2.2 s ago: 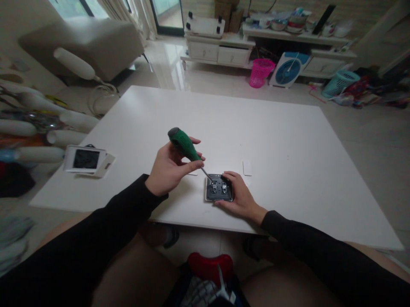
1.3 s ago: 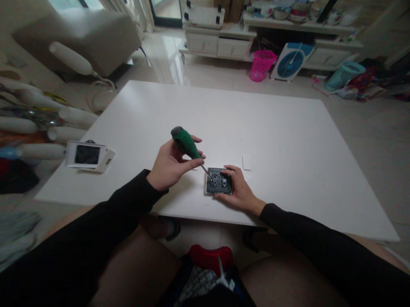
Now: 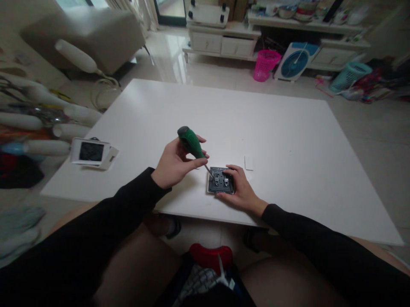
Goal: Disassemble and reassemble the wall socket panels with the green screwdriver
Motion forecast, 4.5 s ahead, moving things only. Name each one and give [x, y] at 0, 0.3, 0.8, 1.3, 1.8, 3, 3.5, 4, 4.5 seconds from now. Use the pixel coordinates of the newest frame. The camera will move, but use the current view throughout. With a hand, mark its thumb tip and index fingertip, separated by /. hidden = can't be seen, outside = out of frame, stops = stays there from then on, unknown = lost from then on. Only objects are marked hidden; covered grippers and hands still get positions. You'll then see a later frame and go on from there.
green-handled screwdriver: [195, 151] [196, 150] [196, 152] [203, 159] [205, 160] [207, 163] [205, 160] [204, 163] [207, 158]
left hand: [211, 162]/[202, 142] [211, 163]/[202, 142] [212, 164]/[204, 143] [217, 174]/[213, 151] [218, 174]/[217, 153] [212, 175]/[220, 148] [218, 173]/[215, 149] [216, 174]/[216, 159] [213, 170]/[219, 156]

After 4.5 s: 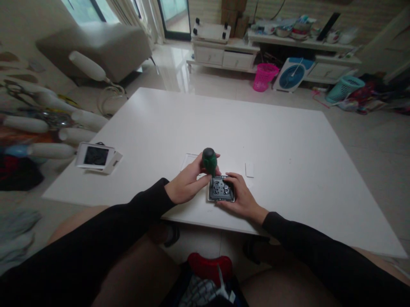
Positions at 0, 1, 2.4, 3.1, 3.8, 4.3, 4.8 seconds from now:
left hand: [215, 177]/[221, 163] [220, 179]/[220, 165] [217, 176]/[214, 154] [218, 179]/[216, 154] [217, 175]/[213, 156] [214, 173]/[217, 152] [219, 180]/[220, 161]

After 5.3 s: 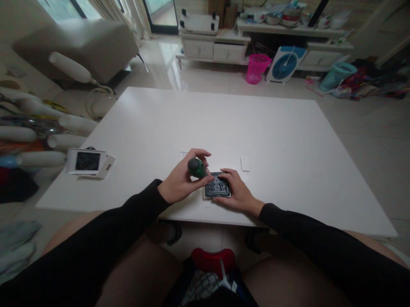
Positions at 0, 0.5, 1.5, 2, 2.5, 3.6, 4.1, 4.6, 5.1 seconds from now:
green-handled screwdriver: [199, 170] [197, 164] [196, 165] [202, 165] [201, 166] [202, 165] [192, 152] [174, 137] [169, 149]
left hand: [214, 179]/[210, 158] [210, 174]/[208, 156] [211, 175]/[209, 160] [207, 175]/[213, 150] [214, 179]/[204, 153] [212, 176]/[212, 152] [202, 159]/[195, 143] [181, 140]/[179, 136] [171, 152]/[168, 148]

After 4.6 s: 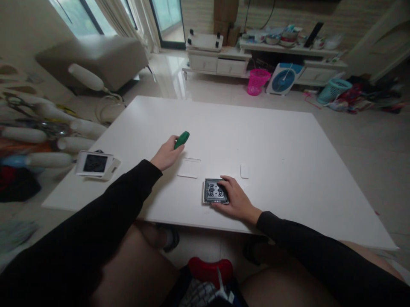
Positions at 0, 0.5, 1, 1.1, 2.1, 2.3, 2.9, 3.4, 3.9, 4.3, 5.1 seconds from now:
green-handled screwdriver: [178, 143] [172, 154] [174, 155] [174, 154] [167, 161] stops
left hand: [184, 146]/[182, 142] [174, 157]/[171, 154] [175, 158]/[174, 151] [176, 159]/[175, 150] [192, 176]/[196, 170] [193, 177]/[196, 170] [199, 176]/[196, 173] stops

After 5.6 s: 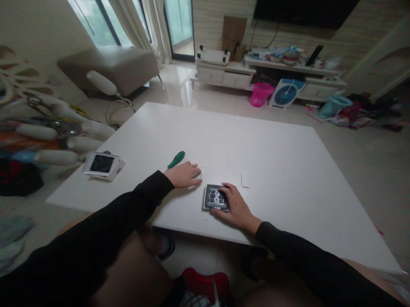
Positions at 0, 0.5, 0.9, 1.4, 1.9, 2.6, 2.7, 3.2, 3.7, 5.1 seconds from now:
small white switch rocker cover: hidden hidden hidden hidden [238, 189] [242, 182] [241, 188] [234, 202] [233, 202] [230, 205]
left hand: [202, 181]/[198, 178] [200, 186]/[198, 178] [197, 187]/[197, 178] [197, 186]/[197, 178] [212, 209]/[220, 197] [213, 210]/[222, 202] [214, 211]/[223, 205] [217, 215]/[225, 210] [218, 216]/[223, 209] [219, 215]/[228, 209]
right hand: [214, 211]/[218, 191] [214, 211]/[217, 191] [213, 211]/[217, 191] [214, 211]/[218, 190] [240, 191]/[245, 191] [246, 181]/[245, 181] [244, 186]/[241, 183] [231, 203]/[230, 195] [230, 214]/[229, 198] [229, 212]/[230, 205]

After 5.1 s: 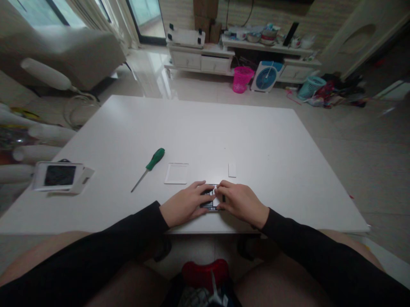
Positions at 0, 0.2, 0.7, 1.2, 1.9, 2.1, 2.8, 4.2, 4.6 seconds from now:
small white switch rocker cover: [232, 171] [232, 171] [232, 171] [232, 171] [232, 171] [232, 171] [232, 171] [231, 171] [216, 189]
left hand: [208, 211]/[216, 202] [207, 211]/[215, 202] [208, 211]/[216, 200] [208, 211]/[215, 201] [207, 211]/[218, 200] [207, 210]/[218, 201] [208, 210]/[218, 201] [199, 214]/[212, 185] [205, 210]/[209, 185]
right hand: [218, 206]/[218, 199] [218, 206]/[218, 197] [218, 205]/[217, 189] [217, 205]/[216, 190] [221, 204]/[219, 190] [220, 204]/[218, 193] [220, 204]/[218, 194] [231, 177]/[230, 169] [216, 195]/[214, 184]

